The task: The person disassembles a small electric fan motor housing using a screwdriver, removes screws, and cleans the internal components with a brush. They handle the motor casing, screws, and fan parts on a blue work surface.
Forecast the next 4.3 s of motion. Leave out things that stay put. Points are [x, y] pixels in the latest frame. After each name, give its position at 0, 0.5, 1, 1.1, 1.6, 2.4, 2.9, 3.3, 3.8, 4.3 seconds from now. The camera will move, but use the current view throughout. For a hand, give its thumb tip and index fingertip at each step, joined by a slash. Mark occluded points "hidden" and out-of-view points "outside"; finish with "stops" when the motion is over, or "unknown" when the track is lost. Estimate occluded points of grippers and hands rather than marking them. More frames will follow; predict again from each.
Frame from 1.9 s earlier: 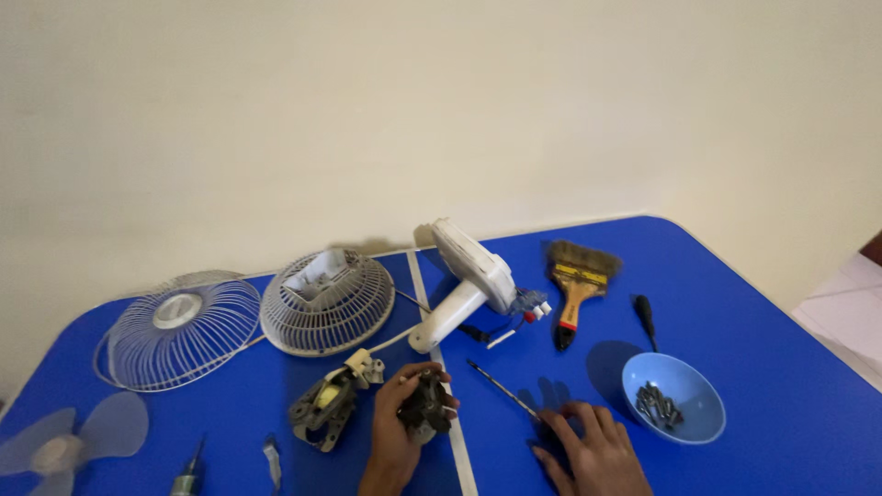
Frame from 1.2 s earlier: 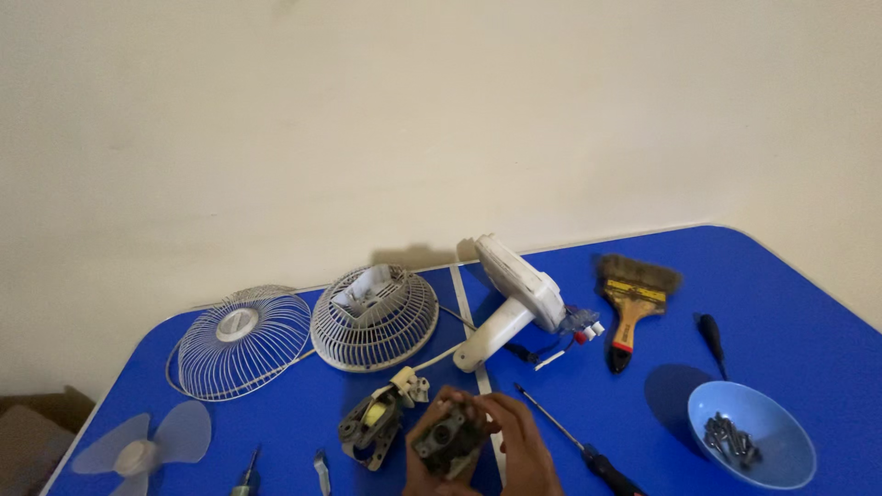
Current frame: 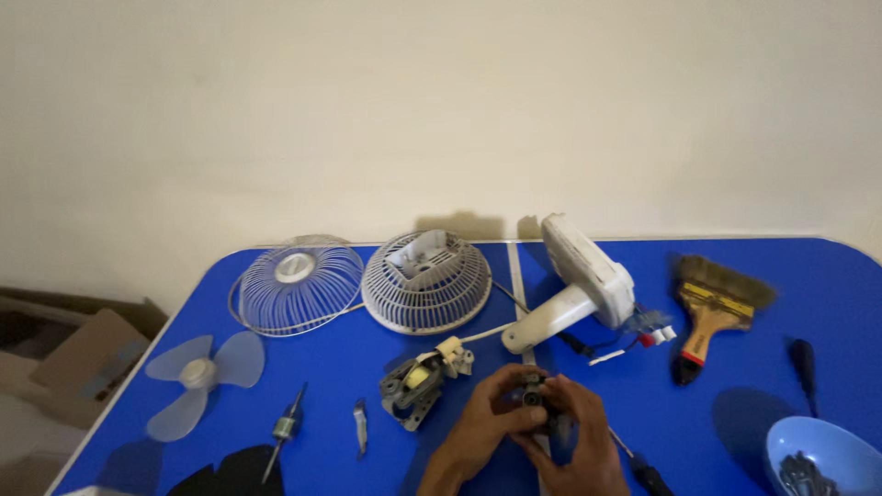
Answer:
dark motor bracket with white gear: [537, 404] [466, 402] [329, 420] [329, 397] [337, 364] [348, 345] [342, 349] stops
fan motor with yellow coil: [418, 383] [418, 383] [418, 383] [418, 383] [418, 383] [418, 383] [418, 383] [424, 381] [423, 387] [442, 403]
left hand: [539, 415]/[541, 376] [506, 451]/[474, 395] [361, 451]/[305, 395] [358, 424]/[308, 368] [351, 354]/[338, 348] [371, 371]/[318, 319] [405, 413]/[371, 365] [438, 422]/[400, 359] [425, 422]/[400, 359] [424, 447]/[409, 371]
right hand: [518, 437]/[565, 379] [526, 446]/[554, 378] [528, 421]/[532, 382] [528, 420]/[530, 385] [517, 420]/[526, 394] [506, 428]/[518, 399] [506, 430]/[518, 399] [508, 429]/[519, 400] [505, 431]/[517, 401] [471, 453]/[474, 362]

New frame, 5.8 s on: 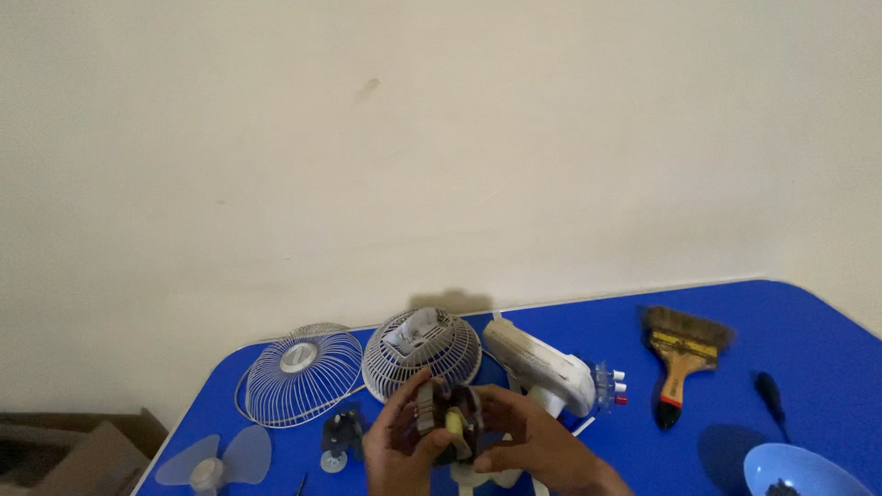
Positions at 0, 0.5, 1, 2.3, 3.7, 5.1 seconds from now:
fan motor with yellow coil: [448, 420] [436, 427] [431, 419] [414, 428] [397, 441] [384, 435]
left hand: [454, 432]/[424, 376] [409, 425]/[405, 386] [436, 431]/[408, 385] [381, 425]/[392, 392] [339, 416]/[393, 391] [387, 419]/[367, 388]
right hand: [476, 465]/[456, 402] [464, 456]/[445, 402] [442, 464]/[438, 392] [426, 467]/[429, 389] [438, 430]/[419, 404] [417, 453]/[412, 431]

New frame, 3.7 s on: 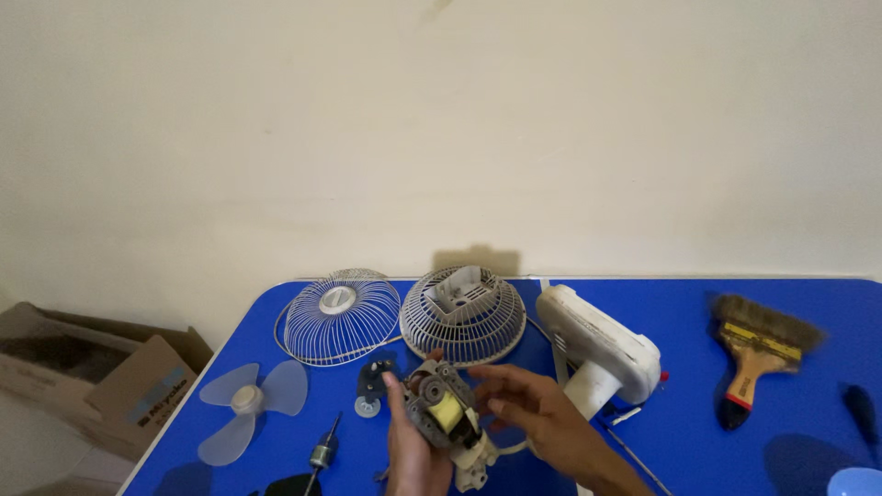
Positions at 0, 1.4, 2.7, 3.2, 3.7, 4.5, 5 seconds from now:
fan motor with yellow coil: [442, 408] [430, 400] [400, 411] [412, 406] [439, 398] stops
left hand: [384, 375]/[441, 355] [435, 385]/[414, 349] [338, 396]/[398, 377] [367, 383]/[402, 378] [417, 373]/[428, 365] [412, 373]/[431, 359] [419, 379]/[438, 354]
right hand: [490, 404]/[470, 373] [464, 424]/[459, 399] [433, 461]/[439, 399] [439, 453]/[446, 403] [463, 416]/[462, 398] [463, 412]/[467, 412] [447, 431]/[464, 388]

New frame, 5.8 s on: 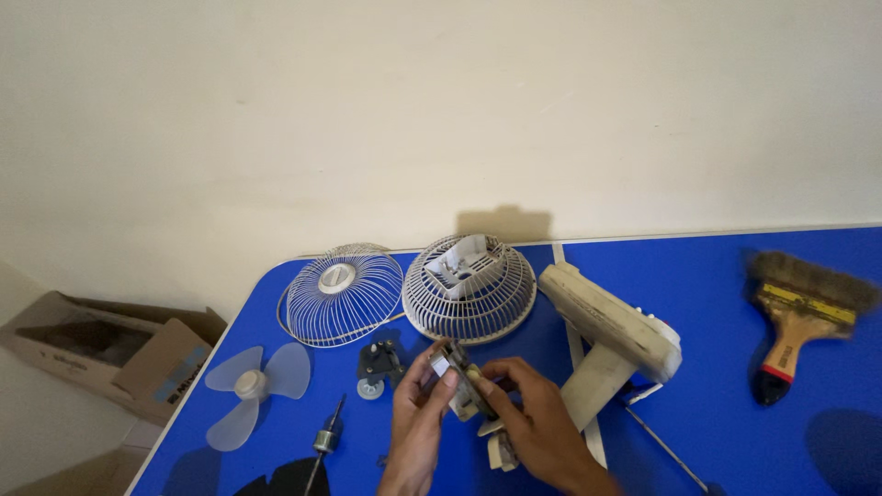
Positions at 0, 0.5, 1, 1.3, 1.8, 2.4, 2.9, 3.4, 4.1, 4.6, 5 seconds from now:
fan motor with yellow coil: [462, 383] [462, 382] [469, 379] [471, 381] [472, 382] [478, 383] [470, 374] [476, 369] [472, 359] [448, 362] [452, 370]
wide wooden-handled paintbrush: [802, 316] [802, 316] [802, 316] [802, 316] [802, 316] [802, 316] [802, 316] [803, 306] [858, 247] [507, 367] [513, 387]
left hand: [453, 370]/[449, 342] [462, 375]/[450, 345] [469, 394]/[449, 338] [477, 407]/[454, 340] [468, 405]/[450, 341] [469, 422]/[455, 345] [455, 393]/[442, 346] [467, 385]/[443, 340] [472, 374]/[439, 327] [452, 380]/[432, 334] [456, 396]/[448, 338]
right hand: [483, 385]/[479, 377] [477, 390]/[471, 366] [466, 425]/[474, 357] [470, 436]/[474, 364] [496, 407]/[486, 338] [515, 389]/[492, 348] [577, 373]/[578, 336] [766, 363]/[745, 318] outside [528, 396]/[523, 367] [495, 388]/[495, 339]

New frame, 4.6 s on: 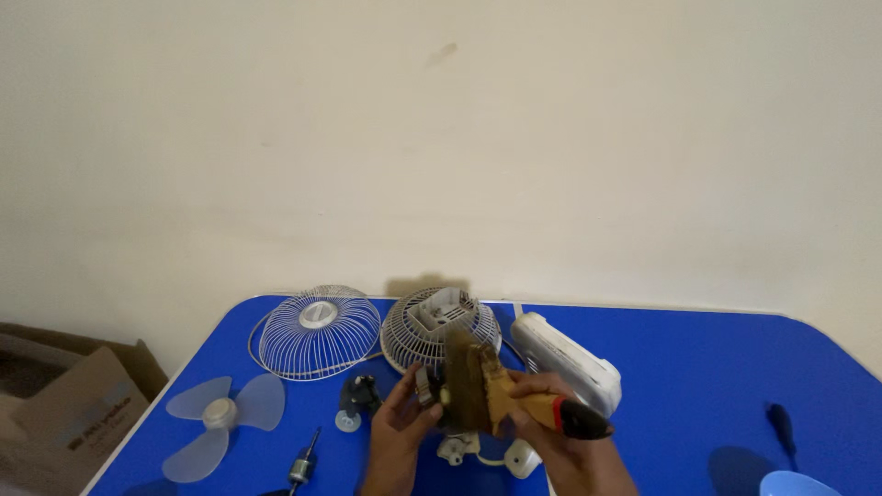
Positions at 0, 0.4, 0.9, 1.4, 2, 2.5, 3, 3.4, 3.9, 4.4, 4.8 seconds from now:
fan motor with yellow coil: [434, 393] [439, 399] [440, 402] [436, 404] [442, 404] [448, 402] [458, 399] [456, 388] [465, 396] [456, 396] [454, 394]
wide wooden-handled paintbrush: [499, 391] [504, 408] [508, 401] [515, 388] [514, 465] [501, 454] [522, 425] [541, 451] [525, 428] [579, 443] [556, 443]
left hand: [439, 408]/[420, 367] [443, 421]/[436, 371] [450, 432]/[437, 376] [444, 433]/[434, 377] [426, 418]/[421, 373] [452, 432]/[436, 371] [466, 436]/[450, 370] [448, 413]/[428, 358] [462, 421]/[442, 363] [451, 409]/[429, 364] [454, 408]/[431, 367]
right hand: [516, 415]/[513, 392] [489, 408]/[490, 368] [497, 391]/[494, 365] [502, 384]/[506, 346] [499, 464]/[492, 428] [490, 442]/[491, 407] [504, 421]/[502, 389] [534, 450]/[527, 414] [508, 423]/[504, 394] [571, 429]/[574, 393] [544, 437]/[551, 400]

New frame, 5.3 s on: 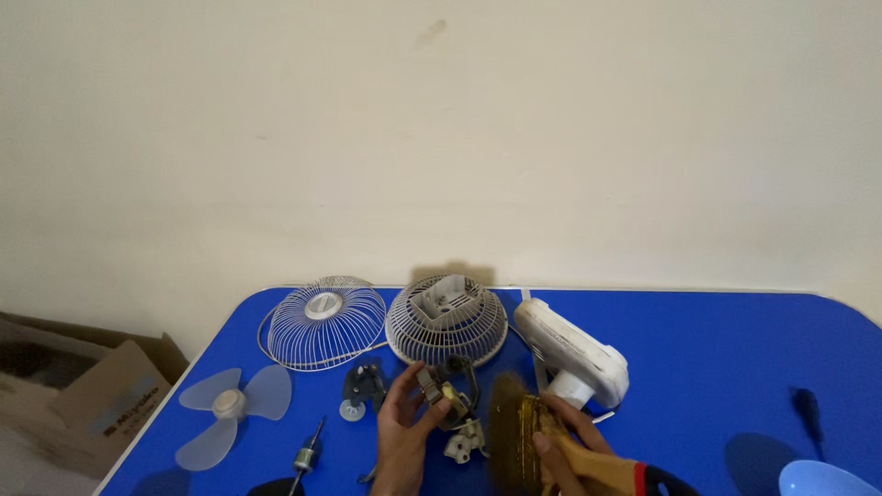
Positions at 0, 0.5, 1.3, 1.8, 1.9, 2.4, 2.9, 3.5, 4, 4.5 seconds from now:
fan motor with yellow coil: [449, 391] [454, 409] [444, 421] [437, 427] [428, 429] [421, 412] [417, 414] [423, 407] stops
wide wooden-handled paintbrush: [549, 446] [539, 446] [542, 438] [491, 399] [462, 401] [477, 402] [467, 423] [459, 440] [462, 434] [464, 441]
left hand: [447, 401]/[425, 364] [463, 398]/[435, 372] [449, 456]/[436, 376] [457, 457]/[426, 382] [452, 452]/[421, 380] [441, 442]/[410, 373] [440, 444]/[410, 377] [451, 439]/[417, 379] [446, 436]/[409, 373] [449, 445]/[410, 377]
right hand: [543, 435]/[550, 399] [535, 435]/[540, 402] [544, 426]/[548, 393] [475, 410]/[481, 361] [447, 416]/[447, 369] [458, 412]/[458, 360] [460, 441]/[455, 390] [462, 473]/[437, 430] outside/[436, 465] [470, 491]/[445, 467]

